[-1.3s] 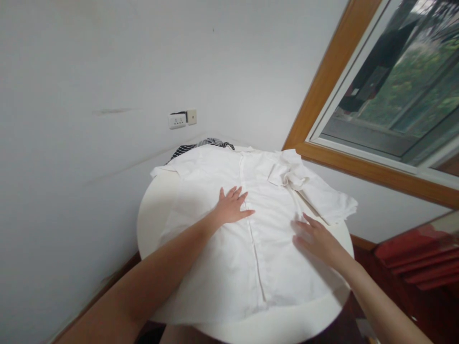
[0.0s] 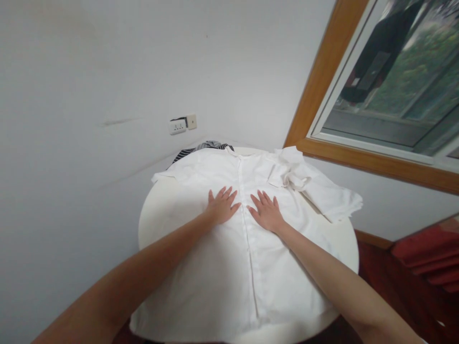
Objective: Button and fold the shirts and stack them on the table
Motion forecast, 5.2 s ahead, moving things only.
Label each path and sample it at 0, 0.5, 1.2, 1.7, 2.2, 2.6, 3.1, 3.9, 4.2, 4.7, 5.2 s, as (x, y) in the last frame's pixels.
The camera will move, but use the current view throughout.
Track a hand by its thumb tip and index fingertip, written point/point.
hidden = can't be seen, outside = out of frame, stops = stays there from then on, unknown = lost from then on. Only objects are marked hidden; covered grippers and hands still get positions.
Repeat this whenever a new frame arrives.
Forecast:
white button-up shirt: (243, 235) (242, 247) (241, 240) (241, 225) (240, 225) (241, 226) (240, 228) stops
left hand: (239, 204)/(238, 192) (236, 212)/(237, 204) (239, 211)/(241, 211) (239, 201)/(243, 200) (238, 200)/(240, 202) (240, 202)/(241, 203) (243, 205)/(241, 205) stops
right hand: (249, 208)/(252, 195) (253, 213)/(250, 208) (244, 216)/(245, 212) (244, 205)/(245, 202) (248, 204)/(244, 205) (250, 204)/(248, 208) (250, 203)/(250, 205) (245, 199)/(247, 202) (245, 200)/(246, 204) (244, 204)/(246, 204) (241, 205)/(243, 206)

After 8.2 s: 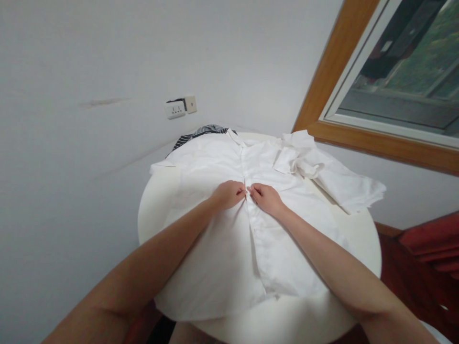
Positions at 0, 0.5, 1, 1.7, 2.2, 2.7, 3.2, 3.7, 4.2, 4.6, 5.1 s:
white button-up shirt: (245, 220) (243, 218) (244, 219) (249, 199) stops
left hand: (244, 191)/(243, 196) (243, 194)/(244, 195) (245, 195)/(245, 192) (249, 209)/(250, 207) (259, 217)/(257, 213) (260, 214)/(255, 215) (256, 213)/(254, 216) (257, 214)/(254, 218) (255, 214)/(252, 218) (259, 206)/(250, 219) (257, 213)/(249, 218)
right hand: (250, 188)/(254, 198) (249, 219)/(253, 207) (254, 212)/(251, 205) (255, 224)/(261, 218) (267, 215)/(270, 216) (267, 213)/(266, 212) (263, 215)/(261, 216) (261, 215)/(259, 214) (256, 214)/(257, 216) (257, 214)/(257, 213) (254, 214)/(259, 218)

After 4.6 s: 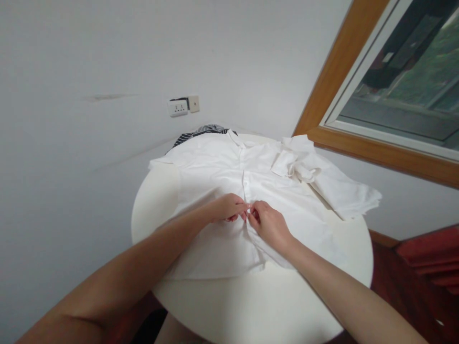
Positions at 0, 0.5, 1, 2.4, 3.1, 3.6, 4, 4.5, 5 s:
white button-up shirt: (246, 197) (246, 198) (246, 198) (245, 207) (245, 223) (239, 229) (241, 238) (241, 229) (240, 225)
left hand: (253, 207)/(244, 219) (251, 214)/(242, 219) (253, 212)/(240, 214) (243, 203)/(244, 196) (242, 240)/(243, 216) (216, 219)/(222, 201) (229, 205)/(231, 188) (234, 194)/(236, 180) (166, 151)/(161, 154)
right hand: (251, 215)/(252, 214) (248, 215)/(253, 219) (251, 211)/(252, 216) (255, 231)/(253, 208) (256, 212)/(253, 201) (250, 218)/(249, 200) (255, 204)/(255, 195) (248, 191)/(252, 179) unknown

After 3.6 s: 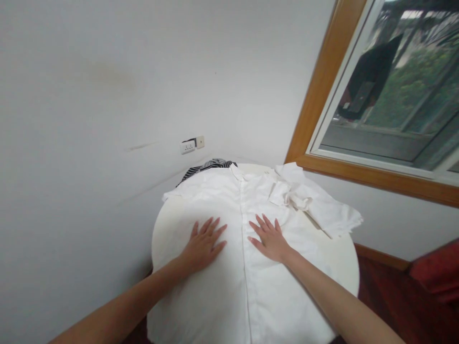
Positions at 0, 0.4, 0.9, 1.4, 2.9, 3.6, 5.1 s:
left hand: (222, 242)/(227, 225) (232, 229)/(234, 214) (237, 218)/(237, 206) (181, 185)/(176, 186) (230, 184)/(231, 183) (202, 186)/(203, 187) (245, 208)/(255, 201)
right hand: (250, 240)/(250, 223) (254, 227)/(254, 219) (248, 215)/(251, 204) unknown

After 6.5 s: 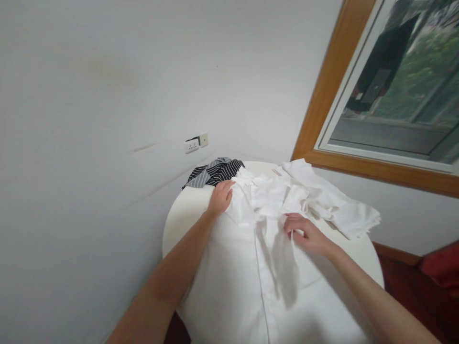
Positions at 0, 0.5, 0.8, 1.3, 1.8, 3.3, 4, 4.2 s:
left hand: (231, 191)/(236, 183) (233, 189)/(231, 185) (232, 189)/(228, 191) (207, 179)/(207, 181) (212, 183)/(207, 192) (208, 211)/(208, 211) (200, 215)/(205, 213) (199, 212)/(202, 212)
right hand: (291, 234)/(288, 240) (305, 236)/(300, 226) (302, 229)/(304, 238) (299, 221)/(306, 231) (304, 227)/(308, 233) (299, 226)/(301, 230) (299, 226)/(306, 231) (298, 226)/(305, 232)

